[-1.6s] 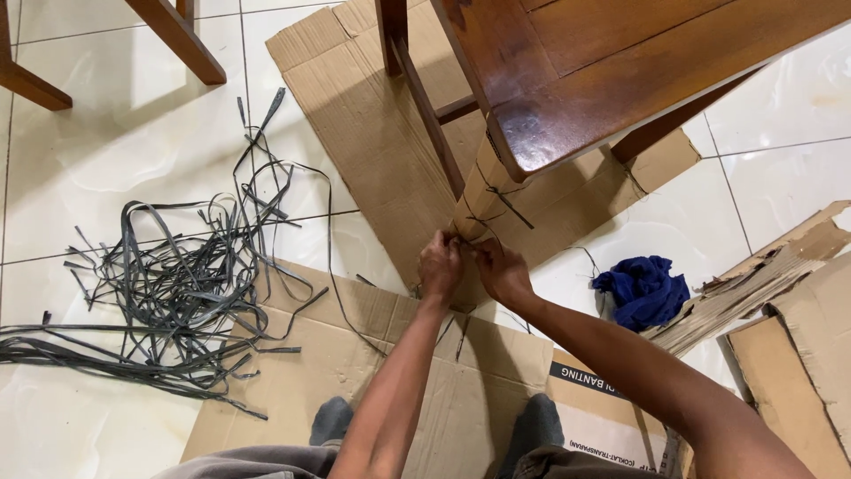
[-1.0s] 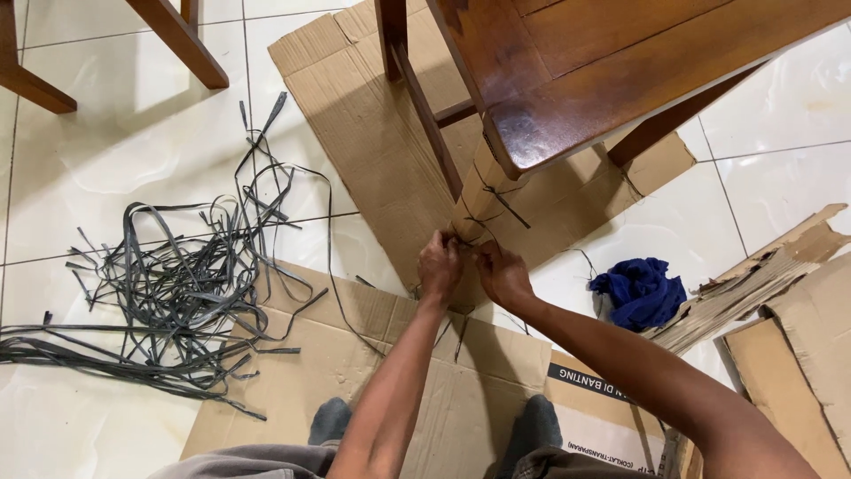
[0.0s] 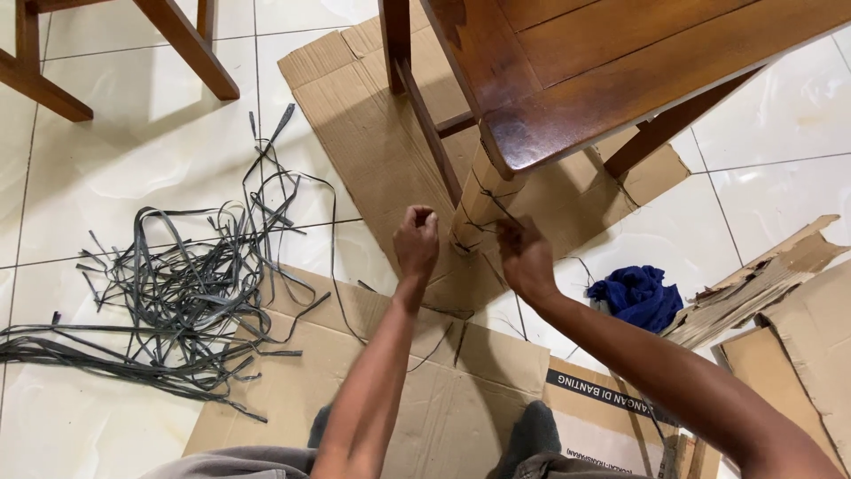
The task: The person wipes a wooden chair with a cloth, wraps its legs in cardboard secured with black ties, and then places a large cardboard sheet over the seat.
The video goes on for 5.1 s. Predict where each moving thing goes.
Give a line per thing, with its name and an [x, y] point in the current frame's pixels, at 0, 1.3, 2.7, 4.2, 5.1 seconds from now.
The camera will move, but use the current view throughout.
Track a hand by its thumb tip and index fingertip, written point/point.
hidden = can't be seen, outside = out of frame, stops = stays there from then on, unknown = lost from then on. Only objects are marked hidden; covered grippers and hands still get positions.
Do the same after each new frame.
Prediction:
wooden chair: [592, 64] [615, 25] outside outside outside
left hand: [433, 216]/[432, 212] [475, 9]/[467, 12] outside outside outside
right hand: [499, 234]/[495, 224] [593, 112]/[580, 130] [650, 87]/[642, 92] [702, 121]/[768, 84] [759, 91]/[792, 33]

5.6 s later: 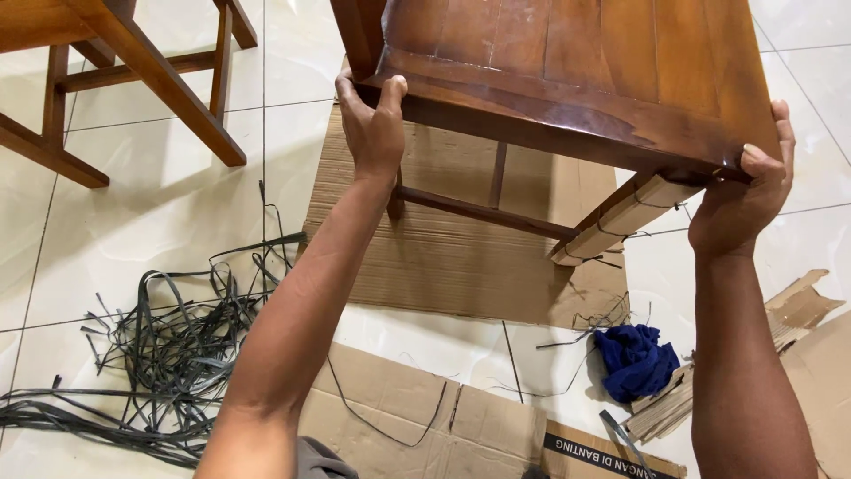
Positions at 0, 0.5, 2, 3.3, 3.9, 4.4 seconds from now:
wooden chair: [565, 60] [564, 64] [457, 95] stops
left hand: [394, 84]/[365, 58] [395, 86]/[372, 61] [313, 351]/[315, 345] [544, 403]/[545, 397] [586, 424]/[589, 416] [599, 408]/[601, 404]
right hand: [752, 155]/[767, 95] [756, 152]/[772, 96] [593, 286]/[601, 275] [661, 454]/[669, 447] [704, 450]/[731, 445] [716, 420]/[732, 399]

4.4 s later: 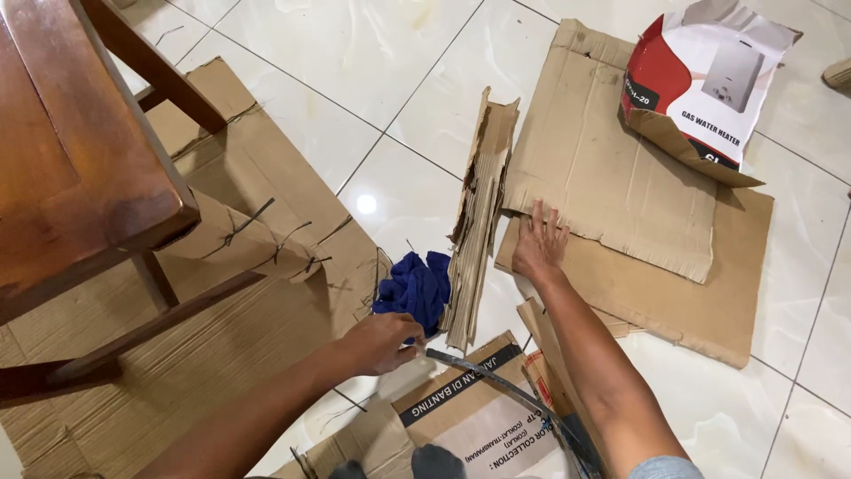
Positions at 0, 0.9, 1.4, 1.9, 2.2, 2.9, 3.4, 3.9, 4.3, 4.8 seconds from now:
creased square cardboard sheet: [612, 160] [558, 244] [488, 275] [483, 269] [486, 239] [359, 158] [294, 222] [304, 203] [216, 212] [279, 179]
left hand: [414, 353]/[416, 345] [449, 315]/[442, 302] [343, 348]/[345, 320] [358, 360]/[355, 339] [365, 363]/[375, 351] [214, 392]/[212, 349] outside/[129, 448] [261, 458]/[286, 434] [24, 456]/[56, 442] outside
right hand: [524, 243]/[523, 218] [456, 366]/[461, 334] [560, 371]/[596, 350] [566, 380]/[552, 375] [543, 375]/[548, 360] [478, 281]/[465, 279] [388, 379]/[379, 339] [265, 443]/[277, 469] [360, 291]/[383, 269] [412, 302]/[428, 253]

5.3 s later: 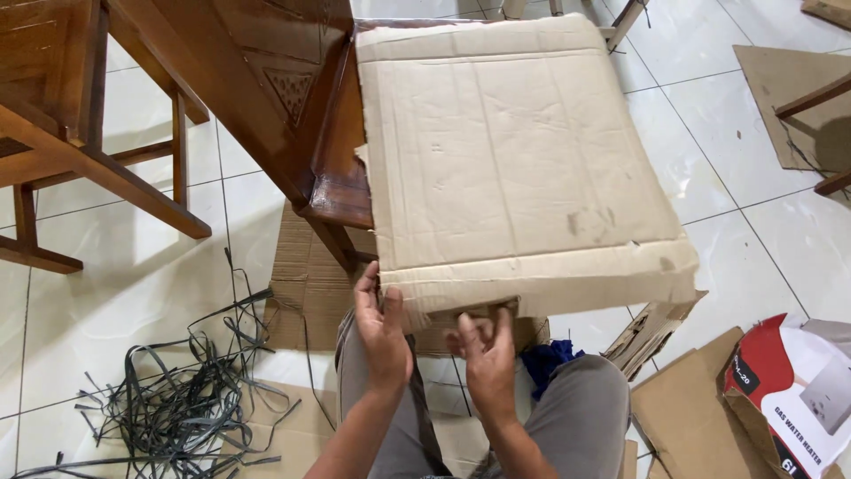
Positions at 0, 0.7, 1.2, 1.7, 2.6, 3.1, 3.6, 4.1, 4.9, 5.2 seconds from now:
wooden chair: [332, 133] [332, 133] [332, 133] [284, 104] [273, 93] [261, 89] [269, 59] [264, 52] [270, 39] [280, 32]
creased square cardboard sheet: [512, 166] [471, 152] [461, 143] [456, 141] [443, 150] [431, 148] [426, 136] [429, 135] [410, 153] [412, 163]
left hand: [393, 293]/[379, 265] [362, 258]/[310, 254] [384, 204]/[340, 226] [375, 205]/[336, 219] [411, 229]/[356, 242] [408, 218]/[348, 229] [370, 179]/[322, 178] [371, 180]/[322, 178] [317, 188]/[278, 188] [310, 193]/[271, 182]
right hand: [466, 323]/[478, 301] [590, 242]/[622, 228] [567, 213]/[591, 224] [571, 206]/[582, 216] [536, 233]/[549, 243] [521, 236]/[531, 244] [469, 225]/[485, 237] [503, 188]/[508, 198] [448, 237]/[451, 244] [441, 253]/[459, 256]

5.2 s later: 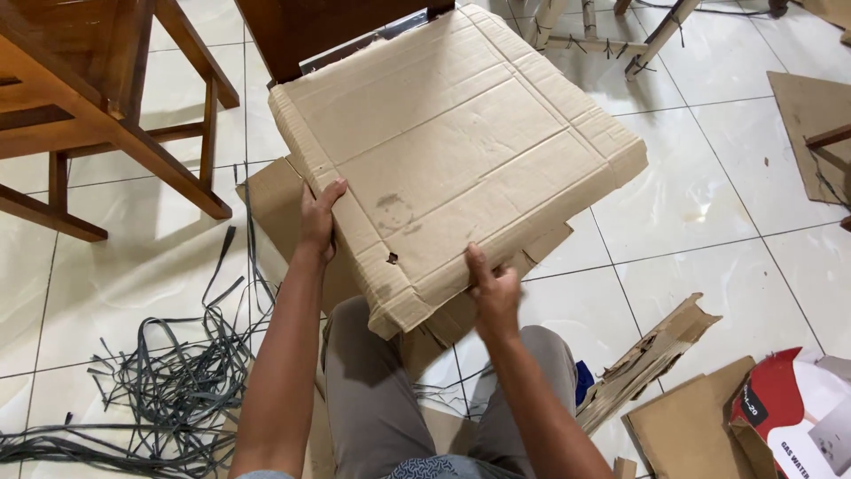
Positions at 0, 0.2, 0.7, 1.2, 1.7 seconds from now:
creased square cardboard sheet: [449, 160] [446, 162] [431, 173] [428, 182] [425, 174]
left hand: [349, 182]/[312, 169] [352, 207]/[282, 191] [424, 304]/[356, 266] [388, 307]/[329, 284] [351, 292]/[298, 260]
right hand: [473, 248]/[488, 254] [546, 213]/[614, 209] [572, 145]/[606, 136] [579, 131]/[592, 148] [581, 149]/[594, 166]

